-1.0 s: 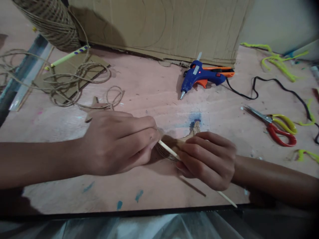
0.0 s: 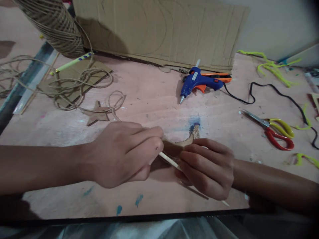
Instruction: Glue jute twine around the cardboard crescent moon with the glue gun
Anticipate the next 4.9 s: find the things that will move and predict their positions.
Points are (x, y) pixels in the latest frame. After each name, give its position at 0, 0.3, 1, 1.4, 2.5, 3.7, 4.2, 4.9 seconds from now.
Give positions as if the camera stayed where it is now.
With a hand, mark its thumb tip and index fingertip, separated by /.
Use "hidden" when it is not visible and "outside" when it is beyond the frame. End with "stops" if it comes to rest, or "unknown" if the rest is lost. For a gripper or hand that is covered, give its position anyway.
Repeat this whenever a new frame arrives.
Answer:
wooden skewer: (185, 172) (185, 173) (188, 174) (190, 174) (178, 150) (180, 148) (175, 144) (177, 132)
left hand: (144, 149)/(148, 159) (142, 150)/(146, 162) (162, 152)/(148, 154) (161, 150)/(149, 153) (168, 169)/(152, 161) (157, 152)/(155, 158) (154, 145)/(146, 152) (161, 132)/(154, 142)
right hand: (180, 169)/(181, 173) (178, 170)/(180, 172) (175, 160)/(178, 168) (175, 158)/(180, 168) (177, 151)/(174, 153) (181, 149)/(171, 145) (183, 143)/(169, 138) (186, 136)/(169, 127)

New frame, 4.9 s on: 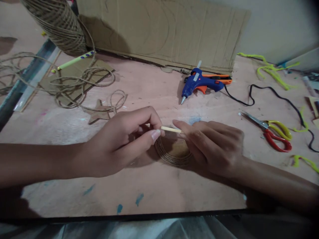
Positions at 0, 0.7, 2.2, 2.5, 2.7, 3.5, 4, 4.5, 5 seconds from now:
wooden skewer: (178, 131) (245, 108) stops
blue glue gun: (197, 82) (197, 82) (209, 148) (199, 151) (195, 149) (193, 151) stops
cardboard crescent moon: (174, 152) (174, 152) (160, 159) (159, 161) stops
loose jute twine: (117, 102) (143, 127) (119, 92) (118, 92) (118, 92) (119, 92) (118, 91) (118, 91) (120, 91)
left hand: (163, 131)/(155, 141) (161, 133)/(153, 115) (151, 133)/(150, 131) (144, 136)/(145, 134) (144, 138)/(147, 135) (148, 137)/(147, 133) (146, 139)/(147, 132) (146, 136)/(148, 132) (146, 135)/(149, 131)
right hand: (187, 136)/(171, 127) (210, 94)/(214, 73) (204, 143)/(197, 134) (196, 144)/(191, 137) (192, 142)/(187, 138) (187, 140)/(191, 142) (186, 138)/(190, 143) (186, 141)/(190, 144) (184, 138)/(192, 141)

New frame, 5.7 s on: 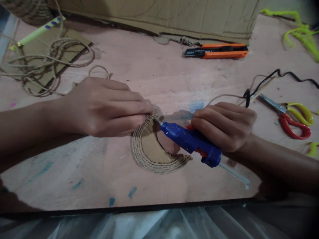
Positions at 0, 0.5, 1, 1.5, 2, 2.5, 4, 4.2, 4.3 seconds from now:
blue glue gun: (193, 141) (194, 140) (194, 139) (196, 138) (201, 94) (191, 84) stops
cardboard crescent moon: (150, 152) (150, 152) (150, 152) (150, 152) (149, 154) (173, 140) hidden (175, 148) (168, 151)
loose jute twine: (99, 71) (98, 70) (98, 70) (99, 70) (98, 71) (58, 60) hidden (100, 93) (99, 93)
left hand: (136, 126)/(145, 121) (139, 123)/(144, 121) (137, 126)/(143, 121) (137, 125)/(141, 120) (134, 128)/(133, 125) (137, 133)/(136, 122) unknown
right hand: (185, 123)/(193, 127) (183, 124)/(194, 129) (186, 124)/(194, 126) (187, 125)/(195, 127) (189, 97)/(193, 81) (237, 109)/(239, 90) unknown

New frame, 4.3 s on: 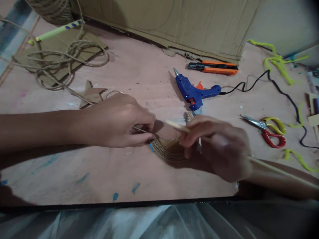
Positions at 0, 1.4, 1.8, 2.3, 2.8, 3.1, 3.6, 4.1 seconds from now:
wooden skewer: hidden (221, 150) (221, 150) (222, 151) (225, 152) (227, 154) (228, 154) (240, 160)
left hand: (152, 133)/(145, 136) (151, 129)/(142, 129) (150, 128)/(141, 129) (150, 128)/(140, 128) (150, 128)/(139, 128) (149, 127)/(140, 129) (146, 124)/(140, 127) (147, 125)/(141, 128)
right hand: (215, 136)/(191, 146) (183, 145)/(175, 160) (183, 145)/(176, 160) (184, 146)/(180, 163) (184, 146)/(187, 164) (184, 147)/(186, 164) (186, 141)/(182, 160) (183, 131)/(178, 129)

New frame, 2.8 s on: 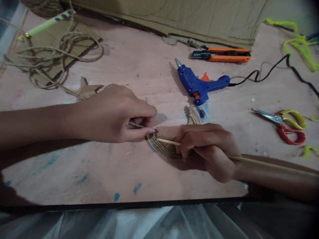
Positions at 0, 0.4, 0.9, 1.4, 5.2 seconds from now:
wooden skewer: (238, 158) (239, 159) (239, 159) (253, 164) (277, 83)
loose jute twine: (111, 86) (110, 86) (109, 86) (110, 86) (144, 76)
left hand: (150, 126)/(139, 127) (149, 125)/(140, 127) (146, 122)/(139, 125) (147, 123)/(141, 126) (125, 13)/outside
right hand: (187, 145)/(190, 165) (187, 146)/(189, 165) (189, 140)/(185, 160) (186, 128)/(180, 127) unknown

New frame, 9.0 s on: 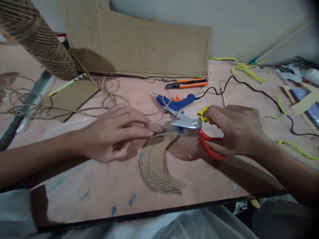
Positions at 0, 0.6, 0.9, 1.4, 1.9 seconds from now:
scissors with red and yellow handles: (199, 125) (174, 144) (175, 144) (165, 161) (167, 156)
loose jute twine: (150, 113) (153, 123) (154, 127) (147, 131) (122, 100)
right hand: (197, 134)/(205, 123) (174, 149)/(182, 135) (177, 148)/(184, 137) (168, 162)/(170, 142) (171, 154)/(176, 139)

